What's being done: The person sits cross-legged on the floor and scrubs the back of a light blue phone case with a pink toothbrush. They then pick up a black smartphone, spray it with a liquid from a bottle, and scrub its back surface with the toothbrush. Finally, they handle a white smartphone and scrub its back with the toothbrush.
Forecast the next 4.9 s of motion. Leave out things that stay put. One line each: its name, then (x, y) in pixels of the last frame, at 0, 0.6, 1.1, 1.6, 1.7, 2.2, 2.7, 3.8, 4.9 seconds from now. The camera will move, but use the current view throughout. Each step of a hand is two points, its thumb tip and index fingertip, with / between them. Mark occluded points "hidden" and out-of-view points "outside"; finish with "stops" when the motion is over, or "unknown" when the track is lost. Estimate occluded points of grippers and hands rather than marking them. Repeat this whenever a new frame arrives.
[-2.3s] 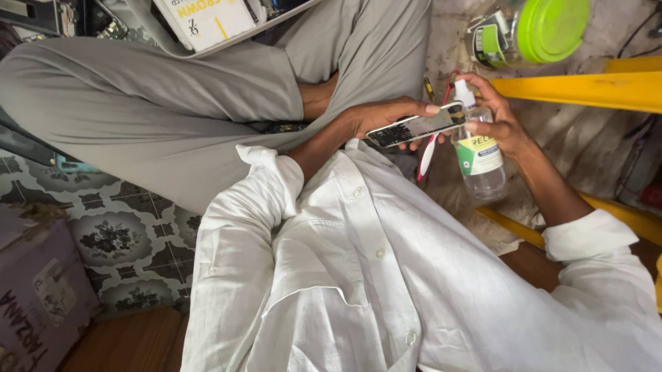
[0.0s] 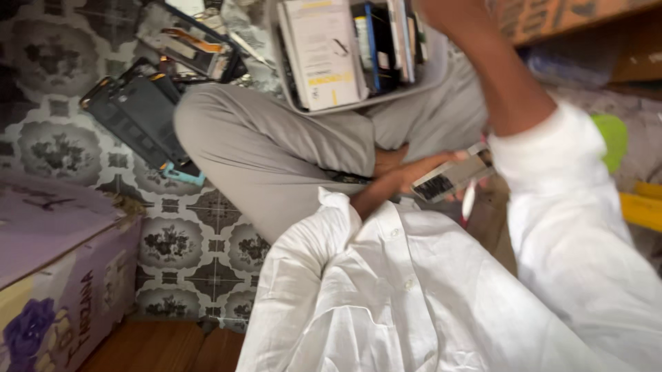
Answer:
opened smartphone with white frame: (453, 175) (426, 162) (403, 152) (408, 150) (405, 156) (407, 151) (406, 152) (392, 145) (378, 130)
pink and white toothbrush: (472, 189) (447, 152) (433, 166) (420, 163) (430, 159) (428, 154) (419, 161) (405, 193) (409, 194)
left hand: (460, 153)/(476, 172) (412, 140)/(446, 152) (379, 132)/(422, 123) (383, 133)/(408, 110) (383, 133)/(408, 110) (382, 134)/(409, 111) (382, 136)/(405, 110) (368, 128)/(397, 104) (344, 126)/(364, 89)

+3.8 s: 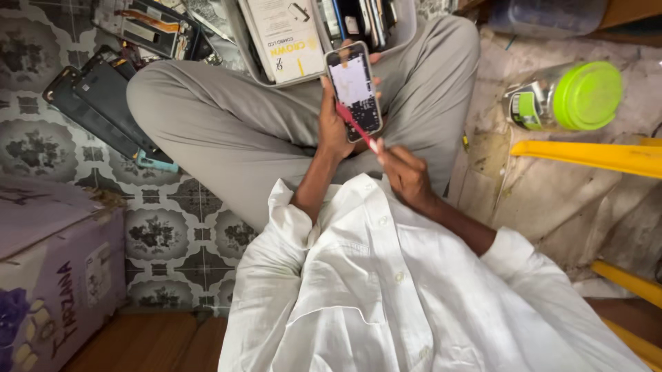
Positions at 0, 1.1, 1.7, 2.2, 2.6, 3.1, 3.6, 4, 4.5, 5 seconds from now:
opened smartphone with white frame: (354, 92) (332, 72) (331, 82) (356, 107) (362, 117) (365, 119) (362, 119) (360, 122) (359, 122) (360, 115)
pink and white toothbrush: (370, 143) (376, 145) (386, 146) (387, 107) (399, 93) (389, 97) (398, 89) (399, 103) (404, 104) (402, 109)
left hand: (325, 73)/(355, 46) (293, 69)/(312, 26) (295, 79)/(311, 39) (317, 92)/(356, 69) (327, 93)/(353, 66) (329, 91)/(360, 68) (320, 87)/(364, 64) (319, 83)/(371, 69) stops
right hand: (385, 151)/(377, 136) (395, 154)/(388, 140) (395, 155)/(392, 136) (397, 132)/(394, 111) (416, 104)/(411, 86) (406, 101)/(400, 85) (409, 102)/(404, 85) (423, 110)/(414, 104) (422, 121)/(409, 111) (418, 132)/(408, 125)

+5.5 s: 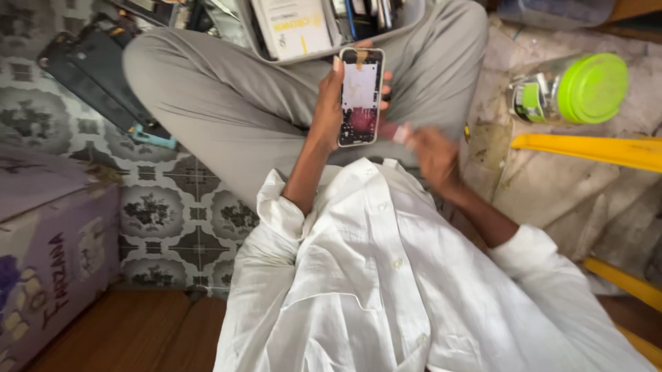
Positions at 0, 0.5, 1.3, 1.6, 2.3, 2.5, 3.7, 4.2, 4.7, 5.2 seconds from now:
opened smartphone with white frame: (361, 97) (355, 95) (355, 91) (344, 84) (361, 100) (358, 101) (353, 102) (351, 103) (353, 102) (359, 100)
pink and white toothbrush: (396, 132) (394, 152) (382, 143) (396, 140) (395, 97) (394, 100) (371, 106) (374, 101) (375, 97) (369, 109)
left hand: (333, 66)/(367, 51) (322, 63)/(354, 40) (319, 63)/(353, 39) (304, 65)/(336, 36) (322, 75)/(354, 51) (319, 80)/(345, 52) (316, 81)/(349, 50) (313, 84)/(347, 55) (314, 83)/(348, 51) (317, 81)/(351, 50)
right hand: (415, 145)/(409, 145) (416, 154)/(406, 143) (409, 148)/(396, 136) (411, 154)/(405, 138) (403, 126)/(403, 105) (401, 119)/(401, 96) (378, 129)/(377, 108) (381, 123)/(382, 102) (377, 126)/(377, 109) (379, 133)/(377, 116)

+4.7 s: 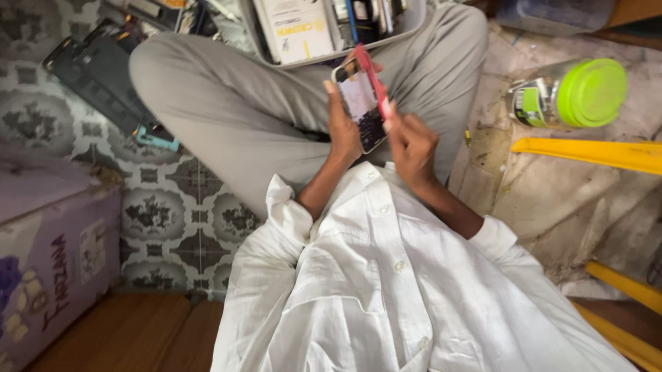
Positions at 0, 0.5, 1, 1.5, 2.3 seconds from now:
opened smartphone with white frame: (360, 103) (366, 101) (351, 86) (343, 83) (367, 99)
pink and white toothbrush: (382, 98) (376, 110) (402, 136) (402, 134) (399, 86)
left hand: (322, 84)/(356, 53) (325, 81)/(359, 51) (312, 67)/(335, 24) (305, 67)/(322, 26) (335, 75)/(365, 43)
right hand: (383, 127)/(384, 110) (385, 135)/(384, 117) (406, 158)/(404, 141) (410, 150)/(409, 132) (408, 111)/(410, 87)

